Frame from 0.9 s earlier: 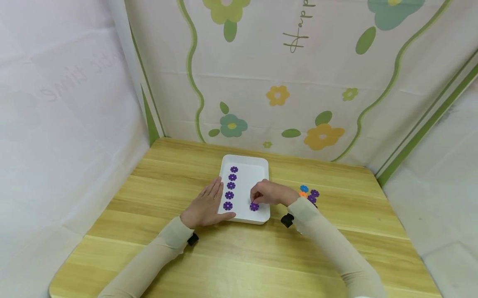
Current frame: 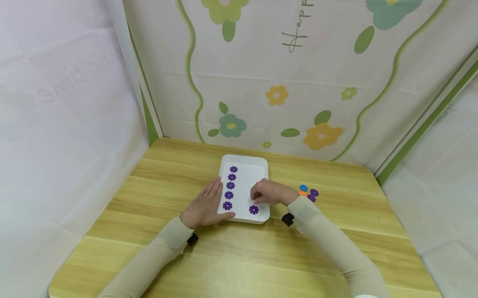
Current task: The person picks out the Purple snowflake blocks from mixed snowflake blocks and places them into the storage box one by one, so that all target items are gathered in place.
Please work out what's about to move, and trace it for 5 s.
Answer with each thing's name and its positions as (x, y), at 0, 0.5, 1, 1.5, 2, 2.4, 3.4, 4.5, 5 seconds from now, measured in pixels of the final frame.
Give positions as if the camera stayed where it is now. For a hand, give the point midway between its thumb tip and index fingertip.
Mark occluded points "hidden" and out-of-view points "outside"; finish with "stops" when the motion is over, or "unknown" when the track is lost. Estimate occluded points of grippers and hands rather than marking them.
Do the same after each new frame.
purple snowflake block: (314, 193) (314, 193) (314, 193) (314, 192) (315, 191) (315, 191) (278, 179) (254, 196) (253, 199)
right hand: (254, 204) (278, 195) (314, 192) (317, 193) (315, 194) (318, 191) (280, 178) (252, 195) (251, 195)

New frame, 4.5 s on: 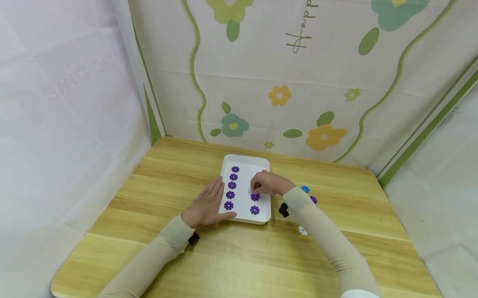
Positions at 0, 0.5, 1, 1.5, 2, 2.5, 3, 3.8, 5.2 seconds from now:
purple snowflake block: (314, 208) (314, 208) (314, 208) (314, 208) (314, 208) (313, 207) (312, 204) (309, 195) (257, 183)
right hand: (254, 195) (253, 195) (272, 188) (306, 193) (319, 205) (315, 211) (315, 208) (311, 196) (257, 184)

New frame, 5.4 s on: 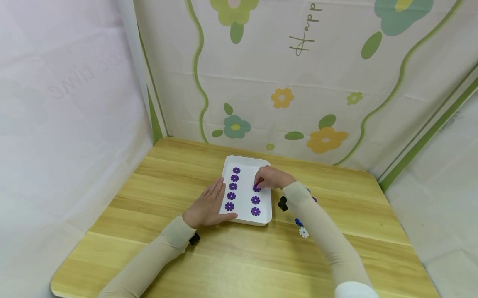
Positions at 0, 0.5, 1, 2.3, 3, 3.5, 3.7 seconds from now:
purple snowflake block: (314, 199) (314, 199) hidden (313, 199) (313, 197) (301, 180) (294, 176)
right hand: (256, 188) (256, 189) (267, 185) (314, 202) (316, 197) (304, 179) (298, 176)

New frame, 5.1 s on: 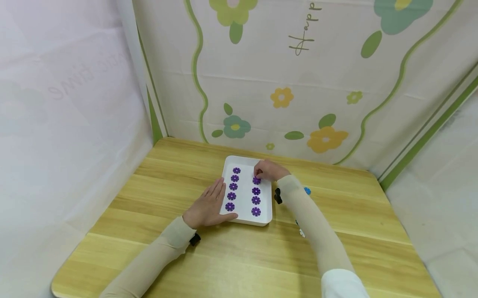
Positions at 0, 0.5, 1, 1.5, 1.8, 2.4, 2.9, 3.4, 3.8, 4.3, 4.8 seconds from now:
purple snowflake block: hidden hidden (305, 205) (305, 205) (304, 205) (304, 205) (301, 196) (280, 177) (263, 169) (258, 171) (257, 172)
right hand: (256, 179) (264, 174) (294, 188) (311, 208) (307, 210) (306, 208) (305, 196) (283, 176) (265, 167) (260, 169) (258, 170)

